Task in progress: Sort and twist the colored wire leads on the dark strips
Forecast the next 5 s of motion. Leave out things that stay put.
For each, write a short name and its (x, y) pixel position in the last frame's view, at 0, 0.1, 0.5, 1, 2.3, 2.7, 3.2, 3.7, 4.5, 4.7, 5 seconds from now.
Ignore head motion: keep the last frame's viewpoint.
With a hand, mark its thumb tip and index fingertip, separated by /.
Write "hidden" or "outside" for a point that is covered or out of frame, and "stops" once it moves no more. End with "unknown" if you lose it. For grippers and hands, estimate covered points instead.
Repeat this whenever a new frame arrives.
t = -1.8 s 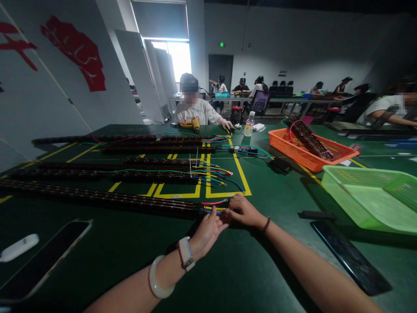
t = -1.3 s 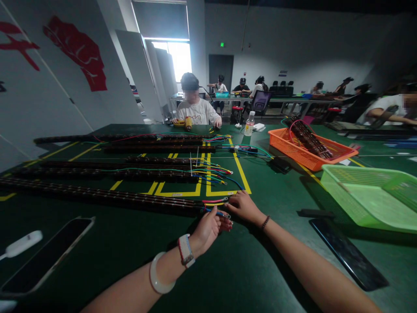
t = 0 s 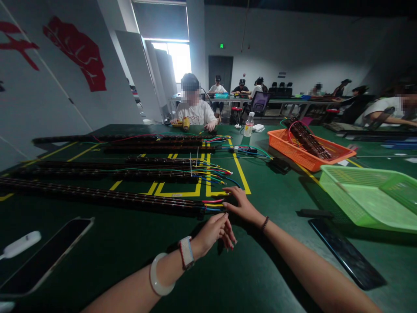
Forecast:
left hand: (228, 213)/(230, 226) (229, 213)/(230, 226) (229, 213)/(231, 226) (222, 207)/(230, 210) (214, 202)/(227, 208) (215, 203)/(230, 209) (216, 203)/(229, 210) (216, 203)/(225, 207) (218, 208)/(225, 213) (218, 207)/(225, 212) (217, 206)/(223, 208)
right hand: (223, 206)/(222, 191) (221, 205)/(219, 193) (215, 212)/(216, 206) (219, 208)/(218, 207) (223, 211)/(228, 210) (221, 204)/(229, 209) (220, 193)/(227, 199) (226, 215)/(233, 215) (222, 200)/(227, 201) (226, 202)/(232, 202) (223, 215)/(230, 214)

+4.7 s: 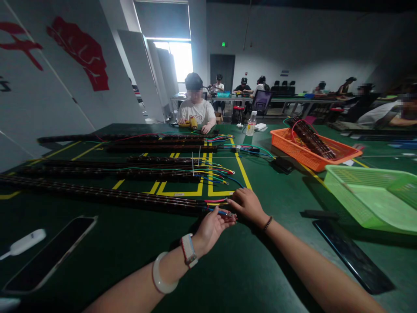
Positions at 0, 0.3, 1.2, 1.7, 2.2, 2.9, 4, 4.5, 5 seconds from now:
left hand: (220, 207)/(228, 213) (220, 206)/(226, 208) (228, 211)/(233, 222) (230, 213)/(235, 224) (227, 207)/(239, 218) (218, 203)/(228, 205) (217, 202)/(233, 208) (218, 203)/(233, 211) (220, 204)/(230, 208)
right hand: (228, 202)/(235, 202) (226, 215)/(233, 214) (224, 205)/(222, 193) (220, 211)/(220, 206) (221, 205)/(220, 204) (222, 214)/(217, 208) (224, 202)/(232, 209) (223, 195)/(228, 201) (227, 212)/(234, 213)

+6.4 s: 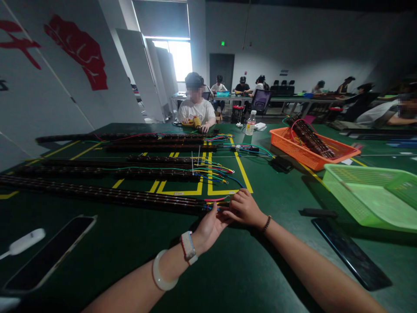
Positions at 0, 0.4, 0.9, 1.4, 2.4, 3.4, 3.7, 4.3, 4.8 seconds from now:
left hand: (219, 203)/(227, 204) (227, 206)/(236, 218) (230, 210)/(234, 221) (227, 206)/(237, 214) (216, 200)/(230, 207) (219, 201)/(232, 209) (219, 201)/(232, 208) (220, 203)/(232, 213) (221, 206)/(230, 213)
right hand: (226, 214)/(232, 211) (226, 206)/(229, 197) (221, 208)/(219, 197) (221, 206)/(222, 207) (226, 208)/(231, 205) (219, 188)/(224, 194) (227, 195)/(232, 198) (226, 201)/(230, 204) (224, 199)/(231, 198)

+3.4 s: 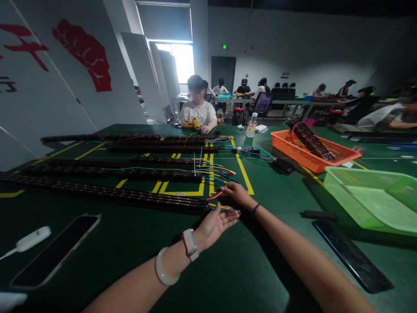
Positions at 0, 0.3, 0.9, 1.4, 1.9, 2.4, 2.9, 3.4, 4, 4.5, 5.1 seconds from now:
left hand: (220, 201)/(234, 210) (220, 202)/(233, 209) (221, 203)/(233, 213) (222, 207)/(231, 213) (222, 206)/(227, 215) (230, 211)/(237, 223) (230, 212)/(237, 222) (224, 203)/(237, 209) (223, 205)/(227, 206) (222, 203)/(232, 208) (221, 203)/(233, 208)
right hand: (221, 188)/(226, 194) (228, 195)/(233, 199) (227, 202)/(231, 205) (225, 200)/(232, 199) (228, 214)/(234, 213) (227, 208)/(227, 191) (222, 209)/(224, 203) (223, 207)/(228, 208) (225, 213)/(222, 212) (229, 214)/(232, 209) (226, 195)/(229, 200)

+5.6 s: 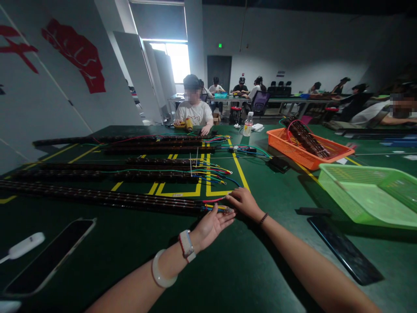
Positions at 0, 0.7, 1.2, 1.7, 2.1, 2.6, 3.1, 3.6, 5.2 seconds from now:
long dark strip bundle with colored leads: (108, 198) (108, 198) (109, 197) (107, 198) (108, 197) (108, 195) (102, 190) (102, 190) (106, 187)
left hand: (218, 203)/(230, 208) (216, 203)/(227, 210) (218, 206)/(227, 213) (218, 206)/(223, 214) (222, 206)/(230, 218) (227, 211)/(230, 222) (231, 213)/(232, 224) (234, 217)/(235, 230) (120, 192)/(110, 188)
right hand: (226, 199)/(231, 203) (224, 200)/(226, 204) (224, 201)/(229, 204) (223, 216)/(231, 214) (224, 207)/(229, 200) (223, 206)/(222, 195) (234, 188)/(233, 192) (229, 193)/(229, 194) (204, 191)/(209, 184)

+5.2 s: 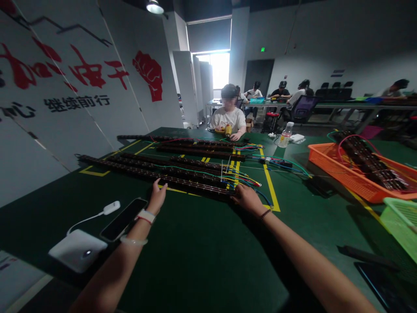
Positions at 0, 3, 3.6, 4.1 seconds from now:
short dark strip bundle with colored leads: (201, 164) (204, 170) (189, 197) (193, 198)
left hand: (166, 183)/(159, 179) (140, 172)/(139, 170) (189, 210)/(194, 215) (250, 223)/(255, 245)
right hand: (231, 197)/(237, 192) (242, 182)/(244, 168) (226, 219)/(226, 209) (236, 219)/(236, 220)

